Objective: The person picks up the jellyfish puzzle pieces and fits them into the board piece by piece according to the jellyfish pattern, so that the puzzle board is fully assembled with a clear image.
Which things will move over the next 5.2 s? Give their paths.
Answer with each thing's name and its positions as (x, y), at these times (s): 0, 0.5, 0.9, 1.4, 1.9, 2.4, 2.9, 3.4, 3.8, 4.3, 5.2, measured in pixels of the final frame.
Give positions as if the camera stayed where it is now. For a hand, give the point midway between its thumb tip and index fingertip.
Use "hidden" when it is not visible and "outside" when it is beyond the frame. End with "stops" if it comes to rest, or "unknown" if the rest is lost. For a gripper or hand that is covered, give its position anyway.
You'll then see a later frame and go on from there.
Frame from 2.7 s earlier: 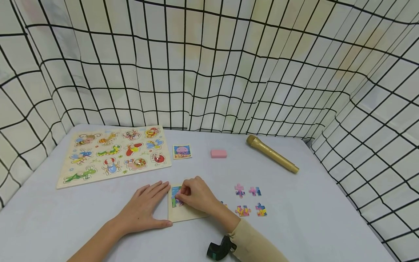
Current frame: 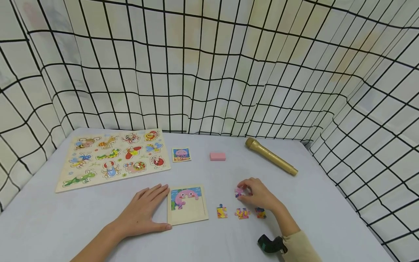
pink and purple puzzle piece: (240, 192) (240, 192) (239, 191) (235, 190) (225, 190) (213, 192) (200, 193) (189, 197) (187, 201) stops
right hand: (230, 192) (230, 192) (229, 190) (226, 186) (217, 183) (205, 185) (192, 186) (181, 191) (179, 193) (179, 195) (180, 197)

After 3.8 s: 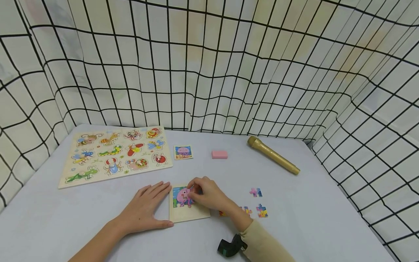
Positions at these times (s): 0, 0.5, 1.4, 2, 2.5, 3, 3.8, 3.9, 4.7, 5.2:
pink and blue puzzle piece: (256, 192) (256, 192) (256, 192) (256, 192) (256, 192) (256, 192) (257, 192) (257, 193) (249, 190) (236, 188)
right hand: (181, 191) (181, 193) (182, 194) (198, 189) (223, 185) (246, 185) (249, 192) (250, 192) (243, 187) (230, 185)

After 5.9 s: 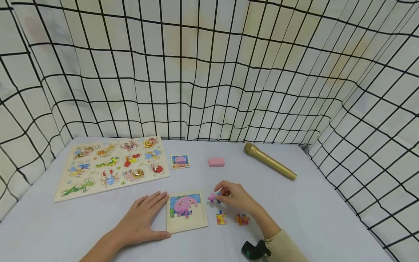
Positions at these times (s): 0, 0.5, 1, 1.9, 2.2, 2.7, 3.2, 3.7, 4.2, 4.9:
pink and blue puzzle piece: (214, 199) (203, 200) (196, 205) (196, 207) stops
right hand: (207, 194) (196, 197) (189, 202) (190, 199) (191, 201) (191, 205) (189, 207) (192, 206) (204, 208) (210, 217)

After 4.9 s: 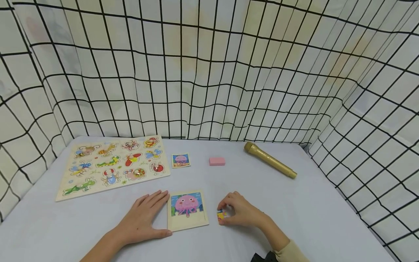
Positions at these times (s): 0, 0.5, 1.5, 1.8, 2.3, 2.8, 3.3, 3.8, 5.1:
yellow puzzle piece with blue tab: (222, 216) (223, 216) (211, 207) (200, 209) (185, 213) (180, 218) stops
right hand: (211, 216) (213, 215) (201, 202) (190, 203) (178, 208) (172, 211) (169, 212) (169, 213) (168, 220)

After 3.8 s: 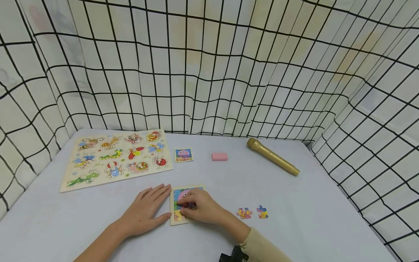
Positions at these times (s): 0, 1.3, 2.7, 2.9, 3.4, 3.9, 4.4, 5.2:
right hand: (171, 207) (171, 214) (197, 205) (207, 203) (227, 205) (233, 212) (233, 214) (231, 204)

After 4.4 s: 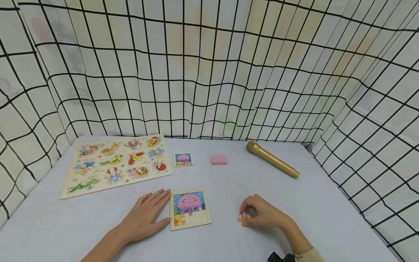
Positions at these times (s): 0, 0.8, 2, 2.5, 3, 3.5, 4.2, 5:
orange, yellow and pink puzzle piece: (245, 217) (240, 212) (204, 207) (193, 211) (188, 216) stops
right hand: (233, 217) (231, 207) (195, 201) (184, 205) (179, 210) (179, 213) stops

